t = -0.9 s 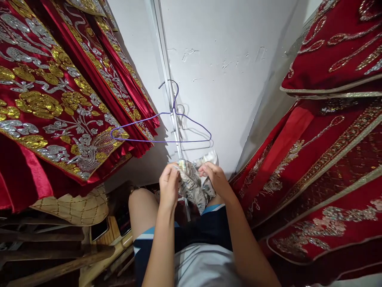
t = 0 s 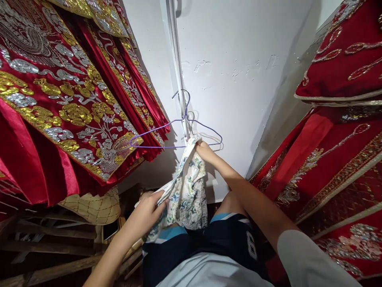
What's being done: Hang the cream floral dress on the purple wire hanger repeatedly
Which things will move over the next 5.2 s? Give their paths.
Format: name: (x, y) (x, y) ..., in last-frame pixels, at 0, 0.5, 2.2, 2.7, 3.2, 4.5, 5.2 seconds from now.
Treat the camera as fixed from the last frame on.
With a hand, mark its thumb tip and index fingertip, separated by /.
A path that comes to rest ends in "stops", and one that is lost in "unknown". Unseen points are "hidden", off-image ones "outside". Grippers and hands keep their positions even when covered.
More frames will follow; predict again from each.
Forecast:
cream floral dress: (186, 193) (188, 186) (198, 171) (207, 164) (130, 230) (177, 179) (179, 179)
purple wire hanger: (182, 131) (182, 131) (185, 124) (203, 109) (141, 154) (185, 125) (180, 127)
left hand: (170, 202)/(171, 203) (158, 178)/(156, 179) (157, 141)/(152, 134) (177, 122)/(172, 122) (153, 128)/(158, 142) (152, 197)/(169, 183) (168, 190)/(165, 185)
right hand: (191, 142)/(188, 144) (212, 148)/(221, 152) unknown

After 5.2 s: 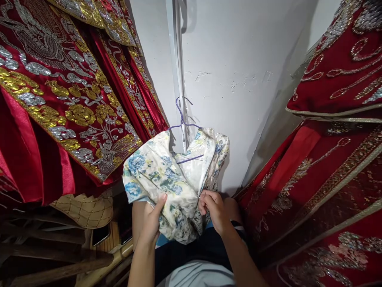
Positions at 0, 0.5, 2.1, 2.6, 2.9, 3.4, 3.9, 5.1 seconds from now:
cream floral dress: (176, 183) (179, 170) (178, 175) (194, 181) (215, 179) (201, 205) (174, 193) (186, 190)
left hand: (165, 193)/(162, 188) (189, 202)/(185, 195) unknown
right hand: (199, 196)/(203, 208) (187, 202)/(186, 213) (189, 184)/(189, 191) (195, 194)/(195, 204) (202, 185)/(197, 185) (203, 184)/(202, 183) (193, 158)/(186, 155) (204, 164)/(203, 167)

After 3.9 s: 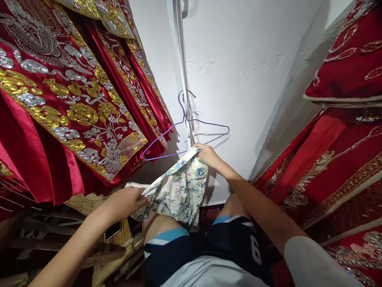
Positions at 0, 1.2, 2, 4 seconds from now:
cream floral dress: (180, 190) (194, 187) (205, 173) (191, 171)
purple wire hanger: (186, 132) (186, 132) (186, 132) (188, 124)
left hand: (150, 198)/(146, 200) (170, 152)/(169, 157) (168, 152)/(157, 163) (126, 158)/(152, 151)
right hand: (198, 154)/(191, 151) (211, 160)/(210, 163) (233, 138)/(233, 122) (229, 148)/(220, 145)

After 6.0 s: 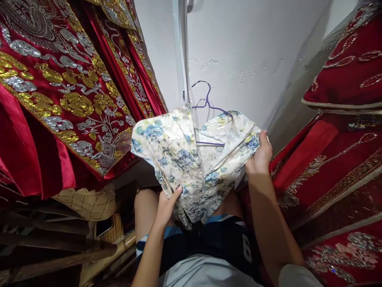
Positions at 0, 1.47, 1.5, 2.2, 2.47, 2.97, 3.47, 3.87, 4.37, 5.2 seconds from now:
cream floral dress: (194, 163) (181, 172) (181, 172) (186, 164) (187, 165) (183, 166) (196, 165) (198, 189) (206, 203) (187, 178)
purple wire hanger: (207, 113) (190, 128) stops
left hand: (180, 188)/(177, 181) (179, 199)/(172, 193) (178, 199)/(167, 193) (194, 193)/(195, 197) (193, 171)/(194, 161) (138, 125)/(143, 129) (157, 171)/(158, 171) (188, 172)/(190, 175) (195, 198)/(194, 204) (154, 153)/(156, 156)

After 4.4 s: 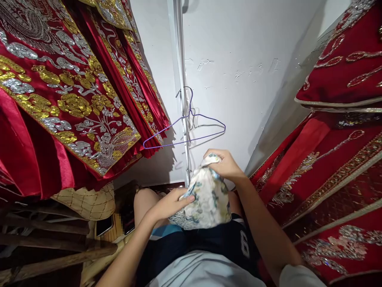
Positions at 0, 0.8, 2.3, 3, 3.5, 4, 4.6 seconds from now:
cream floral dress: (204, 199) (185, 175) (189, 163) (181, 172) (174, 178) (176, 172) (176, 173)
purple wire hanger: (187, 126) (187, 126) (190, 113) hidden hidden (183, 124) (183, 124)
left hand: (194, 195)/(192, 201) (152, 152)/(155, 155) (130, 132)/(147, 129) unknown
right hand: (208, 164)/(206, 163) (212, 145)/(214, 150) (243, 127)/(238, 132) (210, 198)/(189, 178) (218, 186)/(205, 187) (193, 189)/(194, 201) (190, 192)/(196, 204)

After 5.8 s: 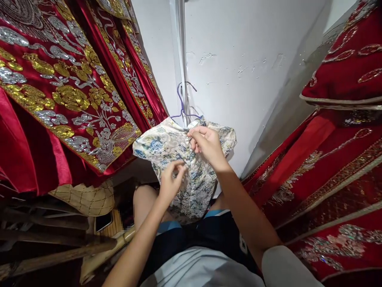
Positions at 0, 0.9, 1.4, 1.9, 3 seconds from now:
cream floral dress: (185, 163) (191, 163) (201, 181) (204, 207) (180, 175)
right hand: (189, 130)/(187, 136) (188, 176)/(188, 182) (190, 205)/(188, 184) (210, 219)/(206, 210) (201, 137)/(204, 141)

